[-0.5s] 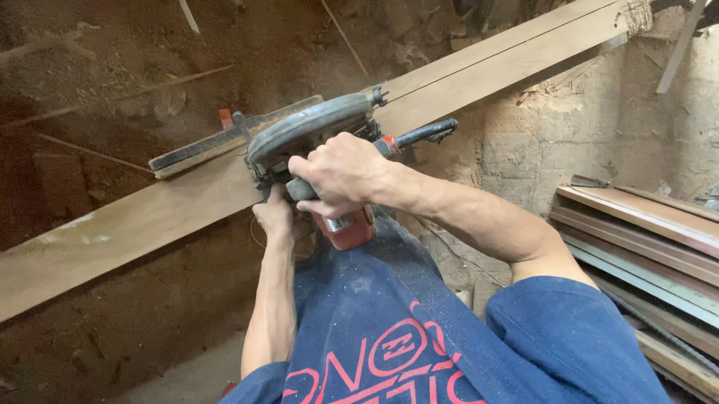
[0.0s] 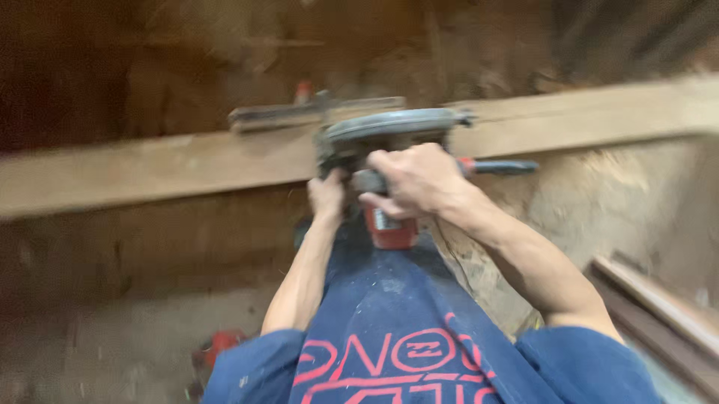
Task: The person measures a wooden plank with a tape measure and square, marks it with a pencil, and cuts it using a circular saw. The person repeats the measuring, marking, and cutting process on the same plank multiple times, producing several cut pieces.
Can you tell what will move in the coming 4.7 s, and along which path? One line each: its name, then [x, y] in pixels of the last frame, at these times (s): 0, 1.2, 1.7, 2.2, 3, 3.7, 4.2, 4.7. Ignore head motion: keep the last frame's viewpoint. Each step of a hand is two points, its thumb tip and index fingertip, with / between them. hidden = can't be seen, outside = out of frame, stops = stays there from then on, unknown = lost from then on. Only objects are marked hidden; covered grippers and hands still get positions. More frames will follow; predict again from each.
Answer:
circular saw with red motor and grey blade guard: [388, 144] [342, 154] [303, 162] [283, 156] [275, 151] [261, 153] [214, 156] [182, 159]
left hand: [343, 175]/[345, 184] [311, 175]/[303, 185] [273, 185]/[275, 190] [255, 181]/[261, 191] [257, 175]/[263, 185] [252, 172]/[254, 183] [212, 175]/[218, 187] [188, 179]/[191, 190]
right hand: [371, 204]/[385, 173] [314, 199]/[325, 172] [257, 212]/[272, 184] [239, 211]/[255, 180] [227, 204]/[240, 176] [215, 202]/[227, 170] [163, 205]/[173, 173] [119, 215]/[131, 184]

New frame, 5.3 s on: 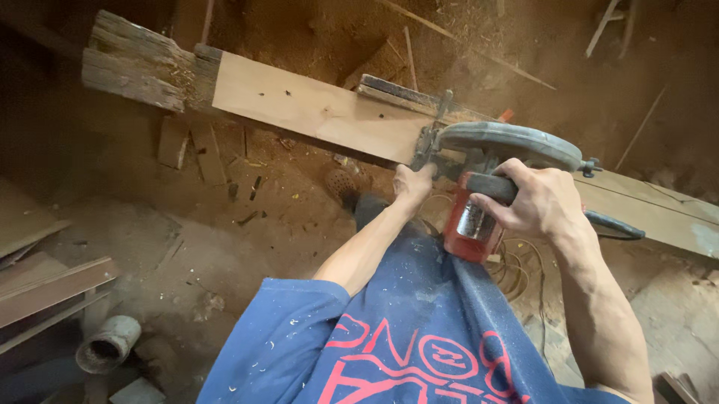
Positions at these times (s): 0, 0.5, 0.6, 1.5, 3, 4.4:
circular saw with red motor and grey blade guard: [492, 160] [477, 157] [478, 156] [444, 141] [419, 123] [395, 139]
left hand: [433, 167]/[415, 173] [422, 163]/[401, 169] [421, 163]/[400, 169] [395, 149]/[386, 163] [383, 131]/[378, 143] [354, 143]/[342, 156]
right hand: [477, 200]/[499, 176] [458, 195]/[480, 172] [456, 195]/[479, 173] [417, 177]/[439, 151] [393, 162]/[414, 142] [354, 166]/[371, 143]

